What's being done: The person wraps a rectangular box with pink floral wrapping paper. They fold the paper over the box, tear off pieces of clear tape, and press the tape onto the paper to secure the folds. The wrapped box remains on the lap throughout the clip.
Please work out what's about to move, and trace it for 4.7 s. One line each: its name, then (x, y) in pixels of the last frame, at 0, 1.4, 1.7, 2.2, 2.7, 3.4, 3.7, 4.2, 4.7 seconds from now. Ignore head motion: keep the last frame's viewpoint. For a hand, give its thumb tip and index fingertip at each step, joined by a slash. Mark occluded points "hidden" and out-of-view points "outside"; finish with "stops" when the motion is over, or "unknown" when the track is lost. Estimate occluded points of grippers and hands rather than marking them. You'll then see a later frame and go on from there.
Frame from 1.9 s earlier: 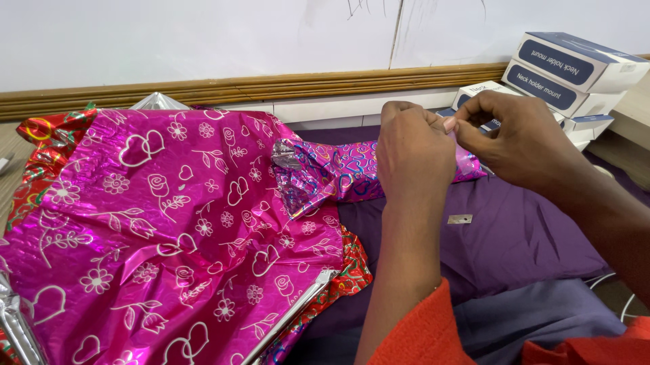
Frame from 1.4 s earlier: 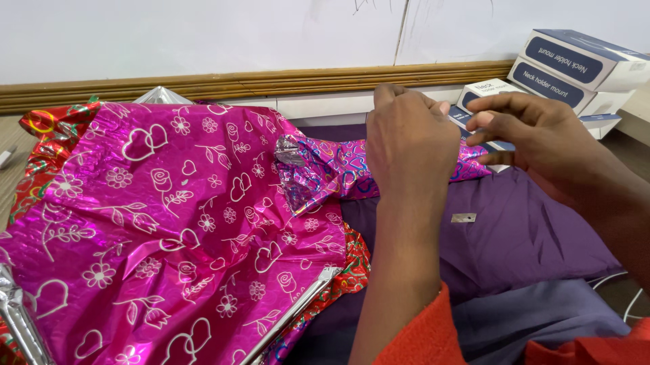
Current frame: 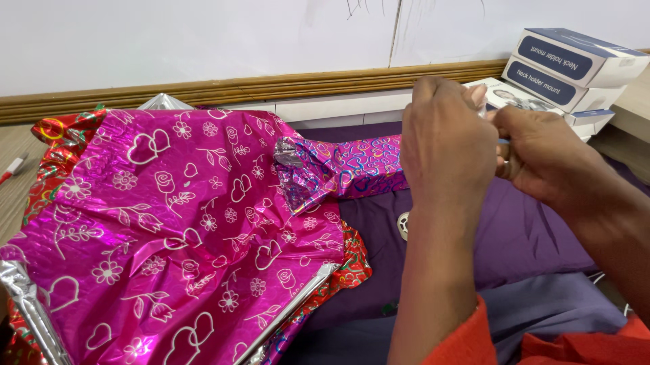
left hand: (481, 90)/(466, 105) (461, 107)/(455, 136) (458, 122)/(441, 144) (458, 158)/(441, 162) (486, 156)/(467, 149) (467, 150)/(453, 163) (446, 148)/(436, 156) (450, 101)/(446, 112) (460, 4)/(450, 23)
right hand: (490, 111)/(477, 120) (484, 126)/(458, 134) (465, 143)/(455, 136) (466, 161)/(457, 159) (489, 152)/(477, 168) (495, 164)/(465, 168) (476, 169)/(458, 178) (475, 131)/(452, 137) outside

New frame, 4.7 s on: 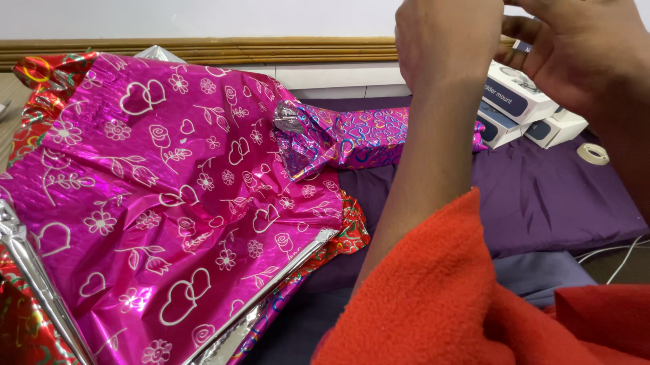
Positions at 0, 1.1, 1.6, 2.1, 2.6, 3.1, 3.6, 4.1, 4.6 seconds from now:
box wrapped in pink heart-patterned foil: (378, 136) (378, 136) (378, 136) (378, 136) (378, 136) (378, 136) (380, 156) (380, 146) (369, 149)
small piece of clear tape: hidden hidden hidden hidden hidden (454, 177) (465, 164) (462, 162) (459, 149)
left hand: outside/(466, 10) outside outside (489, 18)/(461, 29) (489, 112)/(463, 112) (442, 164)/(439, 168) (404, 149)/(396, 135) (344, 153)/(345, 147) (446, 156)/(439, 141)

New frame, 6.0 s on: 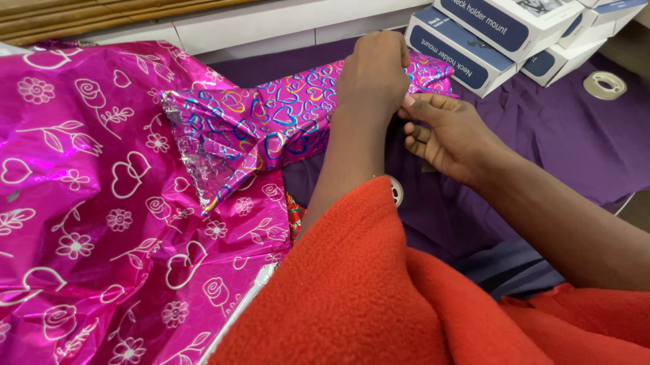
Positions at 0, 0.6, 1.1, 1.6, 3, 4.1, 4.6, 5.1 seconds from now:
left hand: (396, 72)/(400, 61) (385, 66)/(386, 67) (385, 71)/(391, 66) (385, 73)/(392, 68) (364, 63)/(373, 54) (368, 64)/(351, 63) (360, 64)/(351, 66) (363, 74)/(347, 75)
right hand: (412, 97)/(406, 104) (409, 98)/(406, 106) (413, 101)/(405, 104) (410, 109)/(402, 114) (411, 107)/(403, 113) (396, 114)/(395, 66) (384, 130)/(385, 80) (383, 147)/(381, 85)

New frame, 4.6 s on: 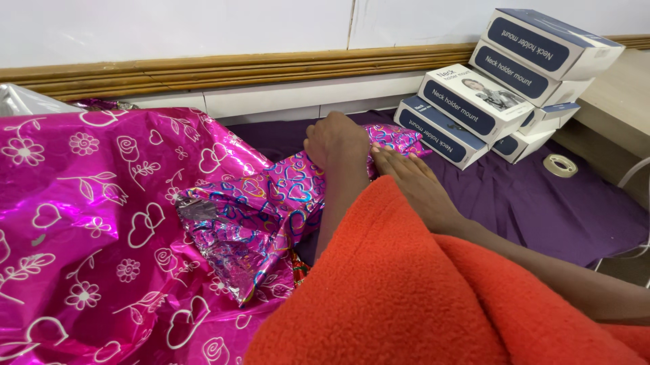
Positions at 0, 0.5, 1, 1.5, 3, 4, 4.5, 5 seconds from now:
box wrapped in pink heart-patterned foil: (309, 177) (308, 176) (323, 174) (339, 163) (318, 190) stops
clear tape roll with white spoked core: (391, 255) (391, 255) (391, 255) hidden (433, 114) (413, 123) (415, 139) (431, 142)
small metal razor blade: hidden hidden hidden hidden hidden hidden (452, 171) (472, 168)
left hand: (355, 132)/(346, 133) (357, 141)/(343, 140) (306, 141)/(289, 159) (403, 190)/(395, 170) (442, 113)/(410, 84) (409, 105)/(391, 100) (413, 129)/(394, 134) (452, 122)/(408, 130)
right hand: (377, 192)/(377, 147) (377, 209)/(374, 153) (369, 201)/(371, 152) (403, 196)/(407, 150) (462, 115)/(431, 96) (457, 120)/(431, 107) (447, 147)/(446, 125) (475, 128)/(470, 127)

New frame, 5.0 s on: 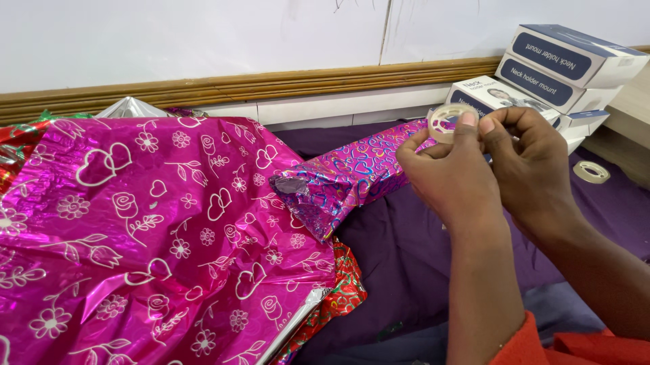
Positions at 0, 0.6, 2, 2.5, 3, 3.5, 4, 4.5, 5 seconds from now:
clear tape roll with white spoked core: (451, 123) (493, 117) (520, 136) (509, 134) (517, 155) (492, 116) (489, 121) (537, 133) (600, 178)
small metal razor blade: (487, 158) (527, 143) hidden hidden hidden hidden hidden hidden hidden
left hand: (468, 115)/(433, 125) (492, 105)/(464, 99) (534, 161)/(509, 106) (514, 150)/(499, 134) (505, 151)/(499, 126) (506, 152)/(496, 134) (502, 150)/(488, 137) (526, 164)/(521, 167) (603, 219)/(588, 214)
right hand: (487, 121)/(483, 122) (522, 107)/(492, 100) (528, 109)/(499, 131) (516, 117)/(495, 130) (513, 122)/(485, 140) (500, 133)/(483, 139) (503, 130)/(484, 136) (545, 137)/(532, 142) (613, 165)/(581, 166)

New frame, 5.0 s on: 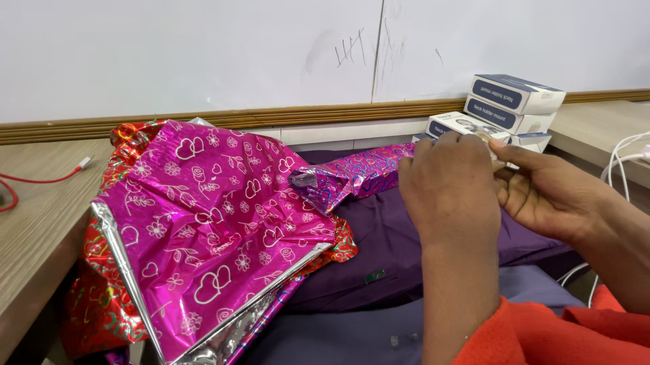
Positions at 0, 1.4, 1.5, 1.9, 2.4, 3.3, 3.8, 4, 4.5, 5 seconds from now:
clear tape roll with white spoked core: (492, 150) (494, 138) (494, 148) (491, 153) (501, 163) (504, 151) (505, 160) (504, 156) stops
left hand: (472, 163)/(468, 163) (515, 166)/(472, 121) (511, 170)/(467, 128) (492, 175)/(473, 148) (489, 172)/(482, 160) (523, 182)/(495, 146) (528, 185)/(495, 139) (511, 179)/(488, 136) (501, 166)/(484, 144) (558, 169)/(488, 133)
right hand: (497, 141)/(483, 145) (518, 136)/(490, 118) (516, 140)/(487, 128) (508, 153)/(488, 150) (512, 160)/(484, 146) (524, 152)/(502, 147) (523, 155)/(493, 136) (522, 149)/(490, 133) (526, 148)/(499, 132) (539, 147)/(497, 141)

